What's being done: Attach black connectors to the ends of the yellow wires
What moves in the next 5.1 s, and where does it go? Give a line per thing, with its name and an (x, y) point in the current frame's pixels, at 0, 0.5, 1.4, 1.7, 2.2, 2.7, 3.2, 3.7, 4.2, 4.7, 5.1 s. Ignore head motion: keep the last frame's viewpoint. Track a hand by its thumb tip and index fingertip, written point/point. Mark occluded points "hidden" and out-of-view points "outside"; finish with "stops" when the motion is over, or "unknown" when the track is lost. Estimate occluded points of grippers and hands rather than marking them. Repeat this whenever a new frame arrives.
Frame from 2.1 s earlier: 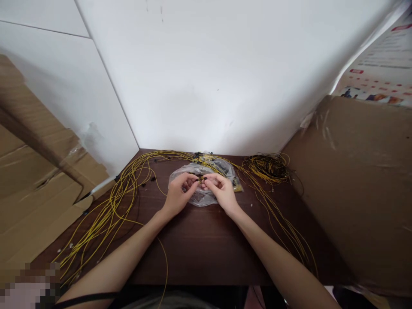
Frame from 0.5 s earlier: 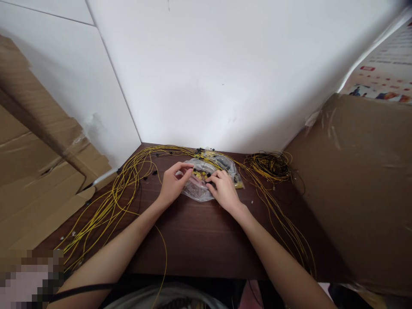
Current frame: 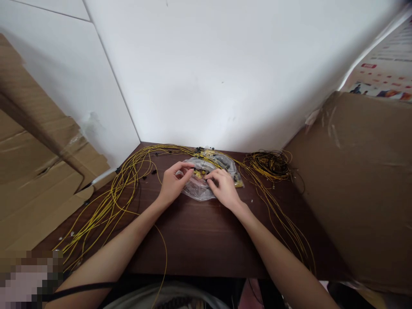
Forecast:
small yellow connector: hidden hidden (208, 173) (209, 177) (205, 176) (204, 176) (203, 177) stops
left hand: (193, 171)/(194, 167) (194, 172)/(196, 168) (201, 178)/(201, 174) (203, 181)/(203, 175) (204, 181)/(204, 178) (204, 181)/(204, 177) (204, 181)/(199, 177) (203, 180)/(200, 177) (203, 181)/(201, 180) stops
right hand: (209, 180)/(204, 180) (211, 182)/(202, 182) (211, 174)/(209, 175) (210, 172)/(208, 169) (209, 175)/(208, 172) (205, 177)/(206, 175) (204, 178)/(205, 177) (204, 178)/(205, 179) (203, 180)/(204, 180) stops

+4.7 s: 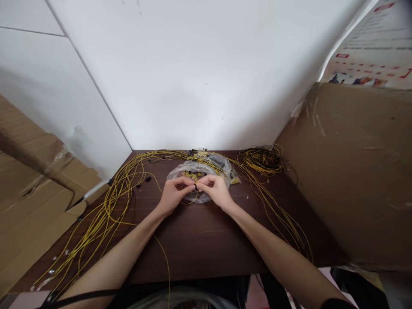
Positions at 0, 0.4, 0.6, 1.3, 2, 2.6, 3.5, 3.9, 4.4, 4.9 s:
single yellow wire: (132, 224) (132, 224) (133, 224) (134, 223) (135, 223) (128, 234) (125, 236) (122, 231) stops
small yellow connector: (196, 183) (196, 182) (196, 180) (195, 181) (200, 185) (225, 217) (189, 178) (199, 183) stops
left hand: (197, 186)/(195, 187) (197, 186)/(195, 184) (198, 185)/(197, 178) (199, 188)/(197, 182) (203, 192)/(201, 188) (225, 223)/(227, 218) (190, 178)/(193, 172) (199, 185)/(203, 181) (199, 184)/(202, 180) (199, 185)/(200, 178)
right hand: (196, 185)/(197, 185) (197, 184)/(198, 185) (198, 181)/(197, 181) (196, 182)/(198, 182) (211, 169)/(205, 179) (226, 161)/(227, 173) (210, 173)/(208, 173) (205, 184)/(203, 183) (210, 178)/(205, 177) (203, 178)/(203, 172)

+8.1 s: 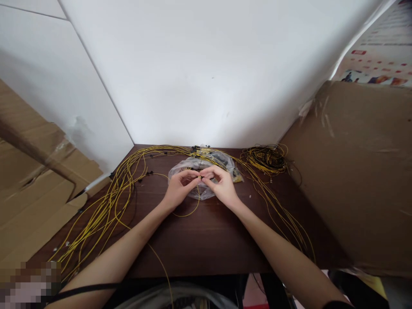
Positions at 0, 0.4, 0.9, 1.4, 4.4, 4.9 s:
left hand: (202, 180)/(201, 176) (202, 181)/(201, 177) (201, 181)/(201, 178) (201, 183)/(198, 182) (211, 152)/(208, 148) (204, 151)/(209, 151)
right hand: (202, 178)/(200, 175) (202, 179)/(203, 172) (200, 181)/(202, 175) (199, 183)/(203, 176) (307, 170)/(313, 158) (219, 155)/(214, 150)

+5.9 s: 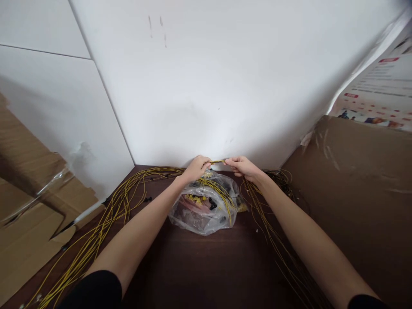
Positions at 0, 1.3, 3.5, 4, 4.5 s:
thin bundle of yellow and black wires: (259, 209) (283, 188) (275, 234) (276, 228) (276, 228)
left hand: (211, 165)/(213, 167) (211, 163)/(210, 168) (233, 183)/(239, 179) (221, 165)/(229, 162) (186, 182)/(195, 179)
right hand: (223, 162)/(225, 167) (345, 228)/(347, 234) unknown

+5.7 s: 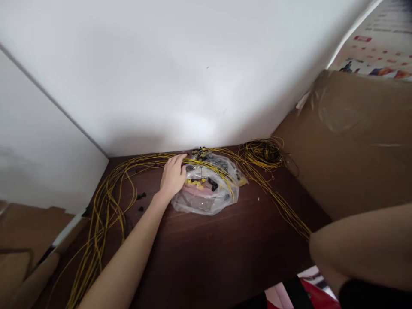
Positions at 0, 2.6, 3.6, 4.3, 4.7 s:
large bundle of yellow wires: (106, 193) (106, 193) (106, 200) (105, 199) (102, 202)
left hand: (184, 166)/(188, 155) (180, 168)/(185, 158) (174, 167)/(177, 154) (173, 167)/(179, 157) (178, 163)/(180, 153)

